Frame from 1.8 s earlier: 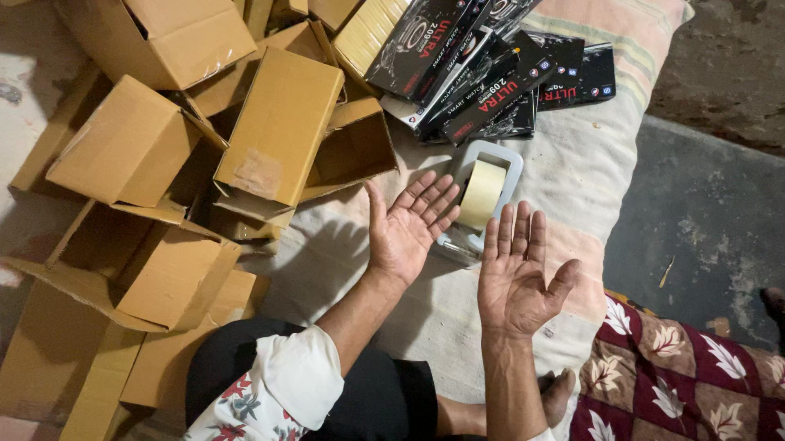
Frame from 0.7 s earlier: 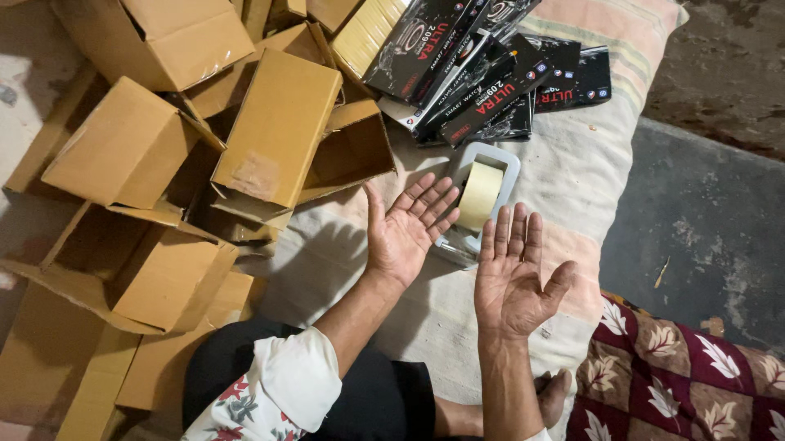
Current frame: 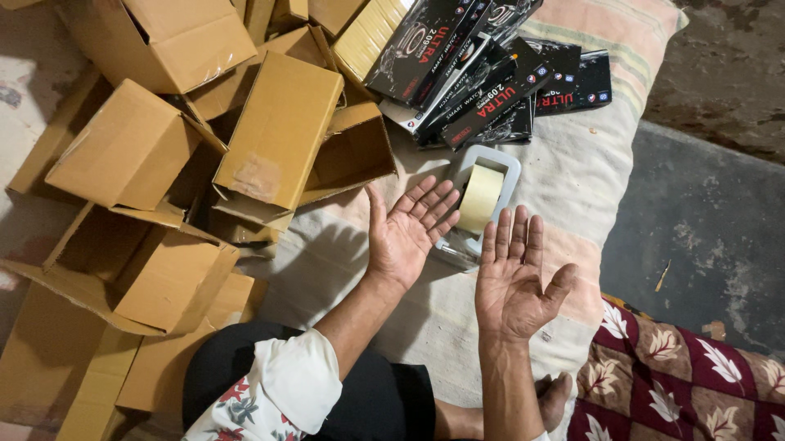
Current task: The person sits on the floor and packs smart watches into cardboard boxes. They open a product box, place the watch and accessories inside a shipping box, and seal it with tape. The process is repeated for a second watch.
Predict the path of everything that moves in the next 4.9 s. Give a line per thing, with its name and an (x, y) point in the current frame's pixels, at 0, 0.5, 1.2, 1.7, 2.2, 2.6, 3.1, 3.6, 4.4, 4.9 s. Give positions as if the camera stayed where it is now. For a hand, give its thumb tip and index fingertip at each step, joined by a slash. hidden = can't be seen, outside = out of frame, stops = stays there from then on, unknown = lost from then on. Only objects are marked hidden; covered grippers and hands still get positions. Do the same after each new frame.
black smart watch box lid: (413, 48) (420, 28) outside (463, 280) (600, 312) (573, 312) (418, 306) (384, 292) (370, 281) (389, 290)
white tray with watch and orange strap: hidden hidden hidden (481, 287) (610, 323) (584, 324) (425, 304) (395, 292) (381, 280) (401, 299)
closed brown cardboard shipping box: (278, 134) (278, 134) (278, 134) (301, 233) (486, 266) (540, 277) (542, 306) stops
left hand: (368, 185)/(432, 176) (424, 66)/(390, 40) (465, 86)/(433, 26) (326, 223)/(299, 227) (463, 249)/(445, 239) (520, 292)/(502, 285) (412, 285)/(422, 287) (377, 274)/(381, 285) (374, 269)/(377, 277) (404, 289)/(374, 240)
right hand: (577, 266)/(533, 218) (583, 266)/(539, 215) (589, 257)/(540, 212) (514, 281)/(497, 258) (658, 318)/(618, 289) (638, 324)/(602, 288) (465, 310)/(464, 280) (420, 294)/(417, 278) (379, 307)/(399, 274) (415, 311)/(393, 281)

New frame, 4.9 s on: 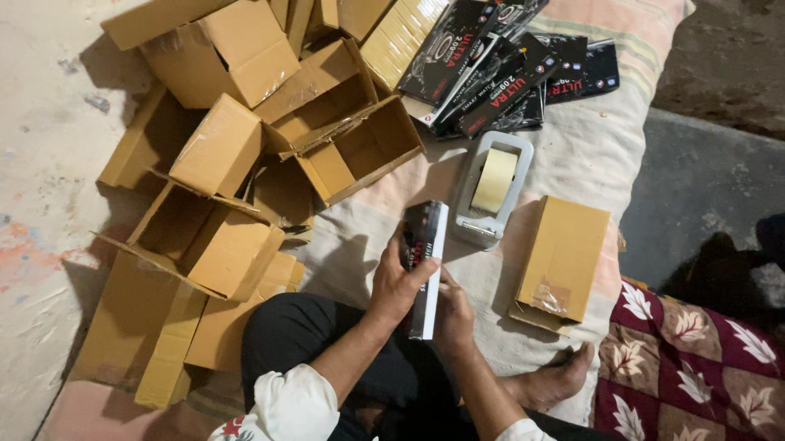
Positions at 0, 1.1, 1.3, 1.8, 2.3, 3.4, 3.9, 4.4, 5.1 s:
black smart watch box lid: (422, 263) (376, 229) (381, 240) (402, 232) (410, 232) (401, 229) stops
white tray with watch and orange strap: (433, 272) (446, 259) (457, 256) (513, 243) (506, 239) (495, 240) (487, 240) (486, 250) (490, 238)
left hand: (436, 258)/(407, 220) (386, 222)/(375, 189) (393, 228)/(378, 193) (413, 218)/(398, 195) (435, 232)/(382, 193) (429, 220)/(443, 224) (424, 218)/(439, 225) (429, 224)/(445, 227) (466, 252)/(437, 202)
right hand: (446, 284)/(425, 260) (451, 287)/(439, 264) (459, 283)/(456, 263) (503, 268)/(506, 248) (478, 259)/(488, 248) (482, 266)/(486, 255) (474, 268)/(532, 238) (465, 267)/(515, 223) (548, 252)/(540, 253)

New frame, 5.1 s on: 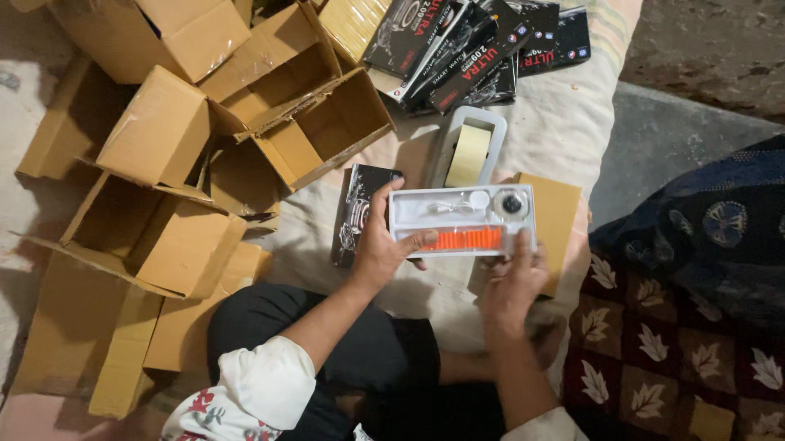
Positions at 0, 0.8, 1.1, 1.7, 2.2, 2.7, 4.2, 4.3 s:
black smart watch box lid: (364, 214) (364, 214) (364, 214) (364, 214) (364, 214) (364, 214) (397, 233) (400, 231)
white tray with watch and orange strap: (461, 222) (456, 238) (457, 244) (452, 305) (463, 231) (482, 243) (513, 197) (512, 197)
left hand: (435, 239)/(405, 185) (431, 235)/(429, 242) (435, 240)/(430, 248) (437, 246)/(445, 230) (402, 210)/(414, 207) (422, 231)/(441, 230) (411, 235)/(348, 190) (423, 237)/(359, 187)
right hand: (521, 233)/(513, 234) (487, 241)/(474, 237) (484, 243)/(470, 246) (474, 235)/(461, 226) (515, 231)/(517, 225) (412, 258)/(452, 206) (555, 235)/(545, 224) (555, 235)/(546, 222)

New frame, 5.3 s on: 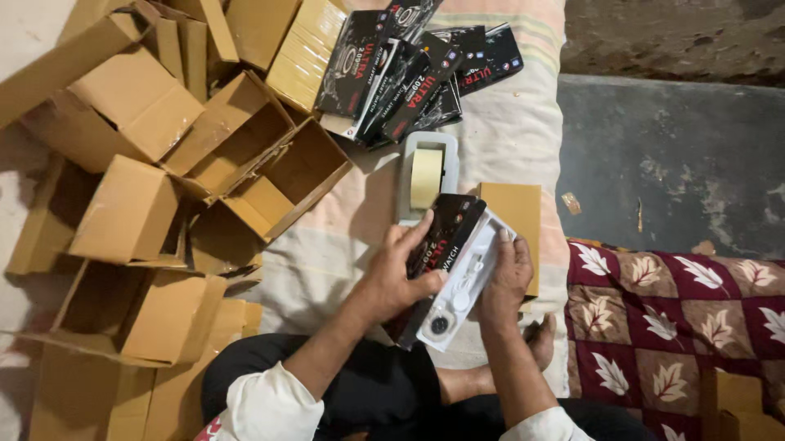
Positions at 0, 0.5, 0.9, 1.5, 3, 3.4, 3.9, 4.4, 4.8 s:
black smart watch box lid: (435, 260) (452, 260) (432, 262) (462, 273) (409, 257) (368, 262) (369, 260) (359, 234) (353, 224)
left hand: (441, 277)/(425, 209) (459, 289)/(433, 215) (432, 266)/(431, 216) (479, 334)/(455, 230) (346, 224)/(352, 233) (336, 224)/(339, 230) (335, 230)/(332, 230) (368, 248)/(345, 233) (372, 237)/(376, 249)
right hand: (508, 235)/(499, 229) (507, 233)/(496, 229) (509, 234)/(504, 231) (517, 239)/(496, 226) (459, 249)/(455, 252) (388, 301)/(387, 301) (387, 290)/(384, 287) (384, 302)/(384, 270) (402, 289)/(396, 288)

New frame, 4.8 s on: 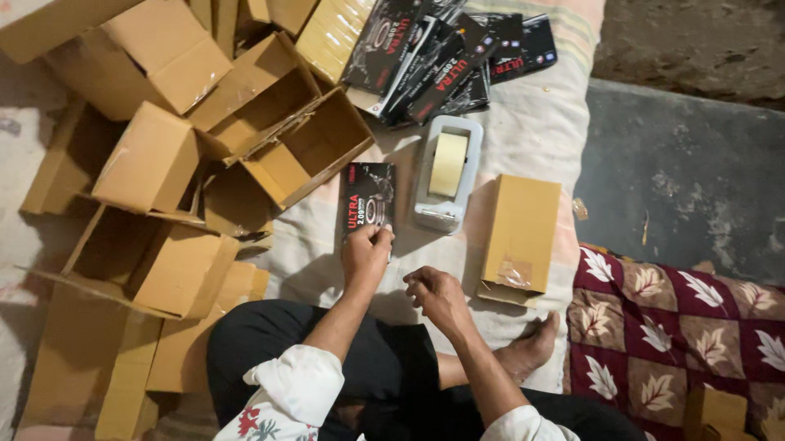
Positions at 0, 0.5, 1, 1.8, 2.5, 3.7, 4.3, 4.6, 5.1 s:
strip of clear tape: hidden hidden hidden (451, 200) (447, 203) (439, 221) (439, 239) stops
left hand: (390, 228)/(391, 240) (398, 225)/(401, 236) (397, 226)/(400, 238) (425, 250)/(436, 229) (423, 249)/(436, 229) (407, 228)/(439, 229) stops
right hand: (414, 283)/(407, 281) (415, 274)/(411, 277) (436, 260)/(438, 266) (458, 194)/(455, 206) (454, 199)/(453, 205) (449, 221)/(450, 225) (445, 242)/(447, 243) stops

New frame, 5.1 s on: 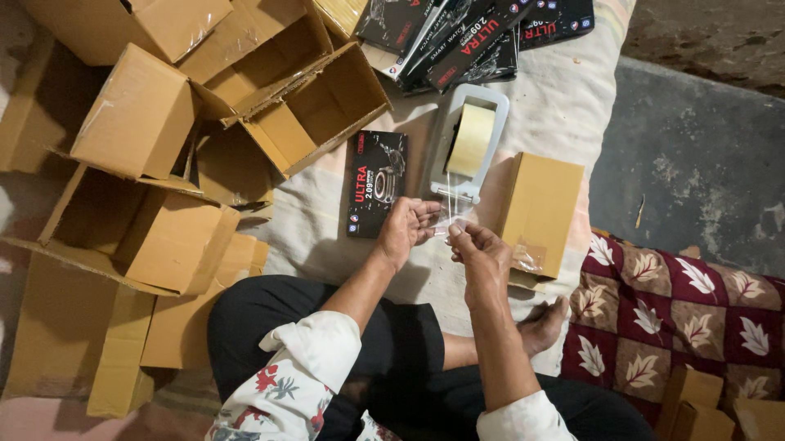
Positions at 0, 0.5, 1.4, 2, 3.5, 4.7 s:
strip of clear tape: (448, 216) (448, 217) (444, 221) (446, 224) (449, 227) (474, 259)
left hand: (413, 199)/(442, 205) (426, 199)/(442, 206) (436, 199)/(444, 212) (445, 209)/(450, 214) (449, 210)/(454, 218) (462, 274)/(466, 252)
right hand: (455, 227)/(457, 225) (453, 229)/(456, 225) (451, 231)/(451, 229) (450, 232)/(449, 231) (471, 232)/(455, 235) (536, 236)/(559, 244)

